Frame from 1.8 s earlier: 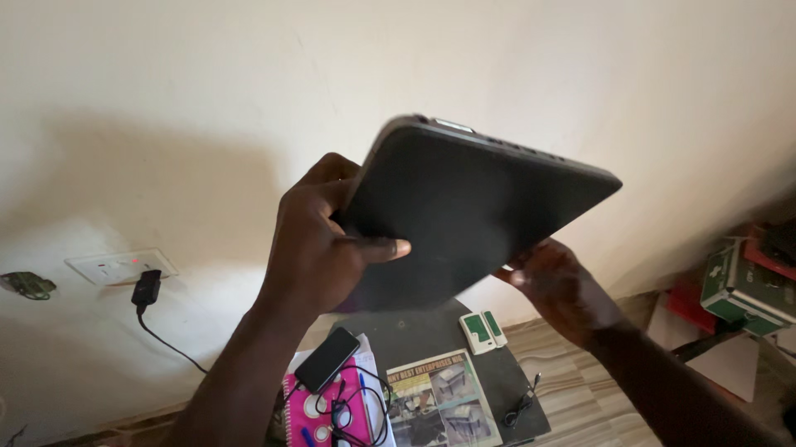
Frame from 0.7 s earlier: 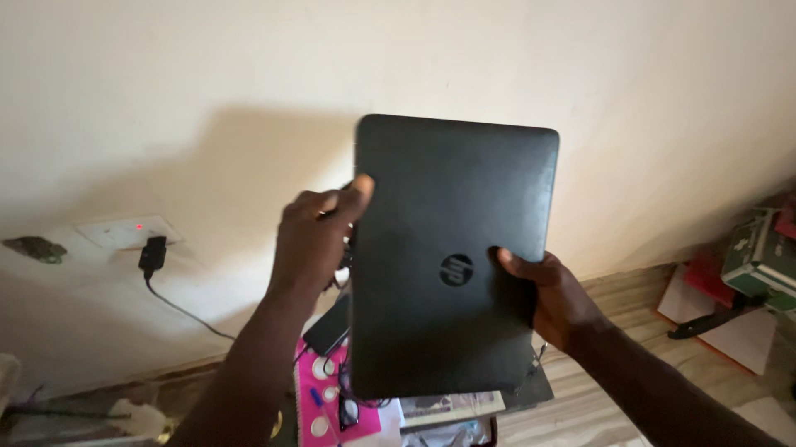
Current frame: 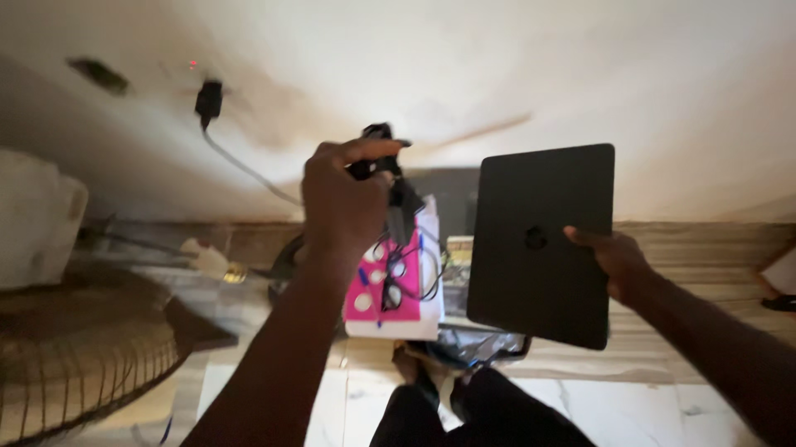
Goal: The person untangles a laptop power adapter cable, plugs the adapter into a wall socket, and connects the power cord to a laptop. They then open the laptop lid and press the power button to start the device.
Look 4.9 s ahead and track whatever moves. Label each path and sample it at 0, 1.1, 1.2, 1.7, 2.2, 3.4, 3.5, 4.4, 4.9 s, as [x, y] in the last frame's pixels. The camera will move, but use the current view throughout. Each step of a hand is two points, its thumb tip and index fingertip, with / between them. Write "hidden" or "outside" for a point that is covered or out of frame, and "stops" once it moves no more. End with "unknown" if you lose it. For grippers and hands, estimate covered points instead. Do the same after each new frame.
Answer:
black HP laptop: [541, 243] [478, 254] [479, 254] [486, 253] [453, 262] stops
black laptop power adapter with cable: [389, 180] [407, 186] [415, 183] [420, 176] [457, 177] outside outside outside outside
left hand: [383, 176]/[396, 146] [416, 204]/[425, 186] [424, 202]/[434, 183] [427, 193]/[441, 174] [457, 178]/[452, 130] outside outside outside outside
right hand: [568, 230]/[568, 233] [523, 249]/[529, 253] [524, 248]/[529, 252] [539, 240]/[542, 247] [522, 177]/[510, 171] outside outside outside outside

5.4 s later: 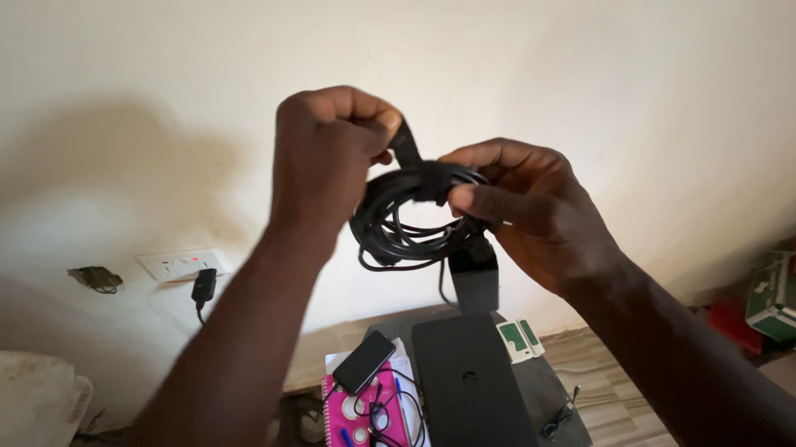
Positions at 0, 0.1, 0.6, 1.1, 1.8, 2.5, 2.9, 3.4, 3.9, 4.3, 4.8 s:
black laptop power adapter with cable: [430, 227] [430, 222] [437, 225] [443, 226] [450, 239] [436, 224] [436, 224] [445, 217] [452, 230] [433, 231] [430, 225]
left hand: [387, 125]/[404, 124] [378, 138]/[394, 142] [377, 175]/[391, 179] [434, 183]/[417, 133] [436, 148]/[422, 157] [388, 166]/[406, 173] [365, 125]/[373, 129] [440, 173]/[403, 157] [439, 157]/[427, 151] [401, 95]/[393, 89] [378, 150]/[390, 171]
right hand: [462, 193]/[449, 171] [467, 187]/[455, 164] [478, 166]/[459, 161] [475, 155]/[454, 159] [462, 175]/[448, 171] [471, 171]/[452, 161] [474, 168]/[455, 156] [476, 148]/[459, 154] [463, 156]/[450, 159] [453, 186]/[441, 175] [461, 168]/[444, 167]

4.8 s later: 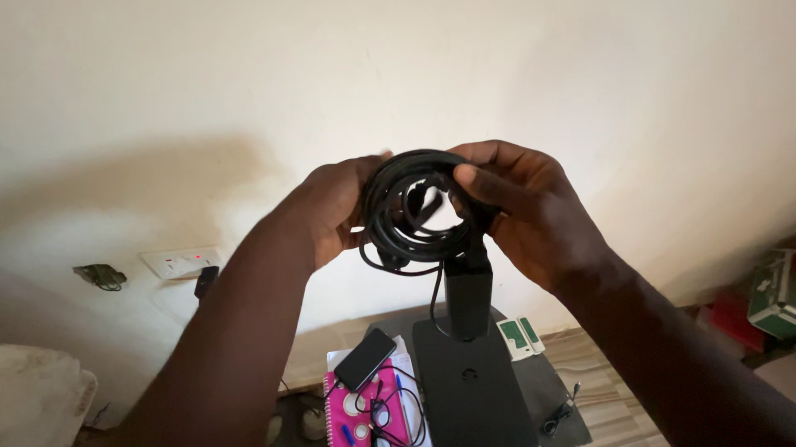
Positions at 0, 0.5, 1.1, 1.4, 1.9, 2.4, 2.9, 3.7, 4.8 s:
black laptop power adapter with cable: [434, 226] [447, 216] [441, 198] [428, 205] [412, 211] [392, 220] [382, 215] [351, 206] [356, 251]
left hand: [383, 152]/[394, 172] [452, 142]/[425, 177] [396, 167]/[404, 172] [365, 168]/[380, 171] [333, 165]/[338, 173] [332, 143]/[323, 152] [331, 105]/[332, 111] [276, 68]/[286, 72] [344, 181]/[330, 193]
right hand: [465, 170]/[448, 168] [467, 155]/[450, 153] [469, 161]/[448, 162] [494, 160]/[473, 155] [521, 158]/[505, 155] [531, 197]/[526, 195] [493, 264]/[484, 265] [477, 249]/[466, 253] [499, 74]/[466, 94]

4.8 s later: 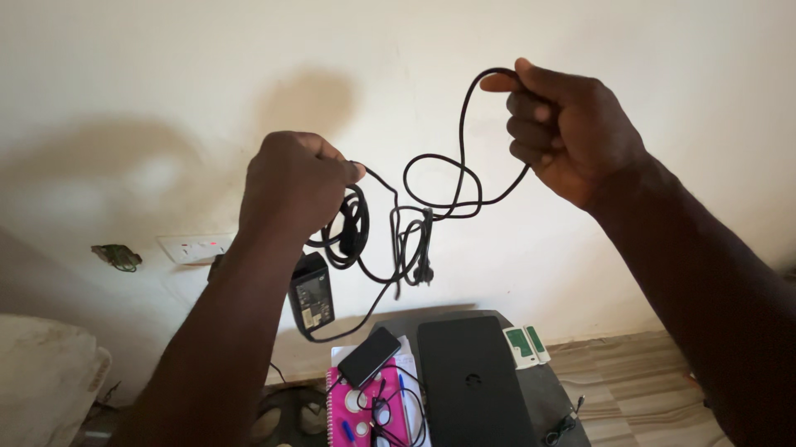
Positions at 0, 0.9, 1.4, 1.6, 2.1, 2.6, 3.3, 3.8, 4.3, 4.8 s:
black laptop power adapter with cable: [367, 242] [384, 239] [393, 245] [392, 251] [392, 248] [397, 252] [406, 248] [398, 250] [351, 236] [355, 244]
left hand: [358, 171]/[343, 182] [389, 148]/[391, 145] [425, 150]/[423, 150] [428, 170]/[422, 130] [414, 175]/[417, 154] [418, 175]/[423, 153] [420, 165]/[419, 159] [413, 170]/[418, 170] [310, 112]/[317, 125] [345, 166]/[354, 169]
right hand: [525, 65]/[488, 85] [449, 123]/[448, 130] [422, 158]/[420, 167] [423, 166]/[417, 165] [433, 169]/[424, 149] [425, 173]/[416, 153] [422, 160]/[411, 142] [448, 167]/[432, 129] [469, 214]/[464, 216] [508, 110]/[483, 148]

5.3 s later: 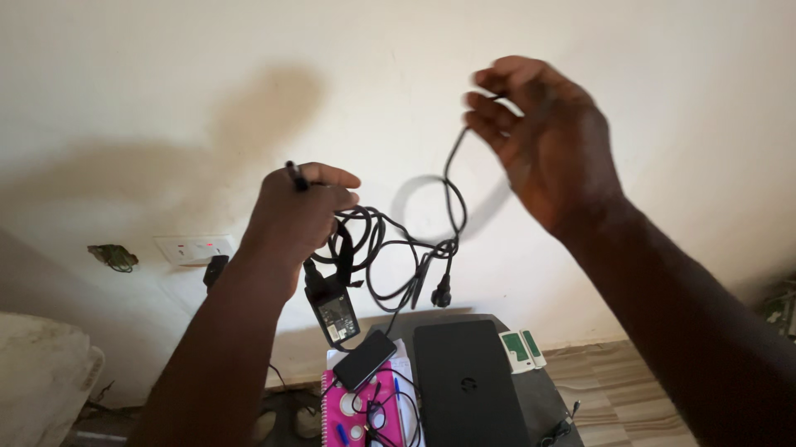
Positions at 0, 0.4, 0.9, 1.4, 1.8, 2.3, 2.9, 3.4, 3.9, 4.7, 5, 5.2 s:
black laptop power adapter with cable: [367, 258] [348, 268] [362, 257] [356, 262] [362, 261] [361, 265] [362, 262] [361, 268] [361, 268] [362, 269] [372, 264] [383, 259]
left hand: [354, 202]/[359, 190] [309, 175]/[305, 181] [331, 169]/[335, 166] [335, 169]/[338, 167] [336, 172]/[339, 170] [337, 176]/[341, 176] [337, 176]/[341, 174] [340, 178]/[344, 176] [345, 176]/[351, 175] [347, 182]/[353, 180] [408, 193]/[400, 180] [417, 163]/[406, 190]
right hand: [524, 75]/[499, 73] [541, 148]/[531, 154] [512, 158]/[488, 147] [516, 169]/[502, 171] [518, 141]/[505, 144] [516, 150]/[516, 117] [554, 125]/[547, 119] [520, 151]/[502, 133] [525, 146]/[520, 140] [543, 123]/[520, 112] [490, 113]/[495, 103] [440, 120]/[440, 110]

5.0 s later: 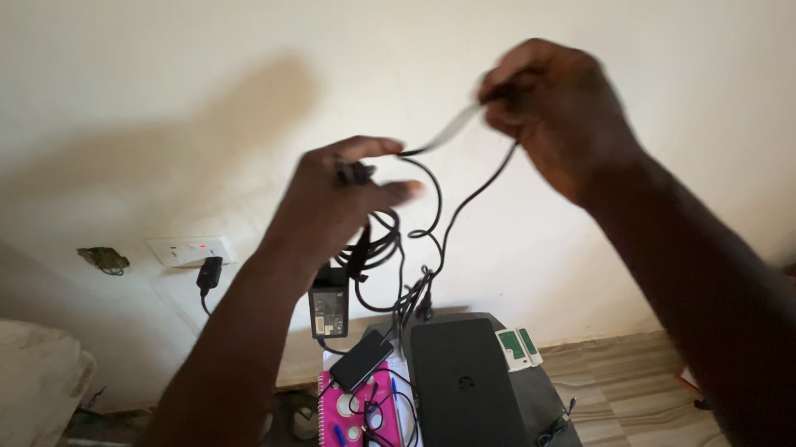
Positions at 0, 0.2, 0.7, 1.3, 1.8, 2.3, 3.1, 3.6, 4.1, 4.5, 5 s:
black laptop power adapter with cable: [371, 257] [382, 251] [350, 214] [340, 205] [341, 192] [344, 191] [357, 217] [360, 231] [390, 243] [391, 243] [378, 237]
left hand: [408, 184]/[400, 170] [418, 153]/[406, 180] [242, 44]/[314, 97] [132, 31]/[288, 91] [119, 36]/[276, 71] [129, 21]/[283, 59] [330, 150]/[334, 117] [316, 159]/[320, 151] [418, 196]/[408, 177] [400, 170]/[394, 174] [370, 161]/[348, 196]
right hand: [493, 100]/[498, 89] [442, 107]/[442, 96] [468, 182]/[455, 225] [519, 187]/[530, 232] [442, 290]/[431, 247] [438, 264]/[447, 258] [502, 188]/[486, 192] [509, 182]/[490, 166] [470, 168]/[446, 158] [464, 150]/[449, 155] [500, 155]/[456, 124]

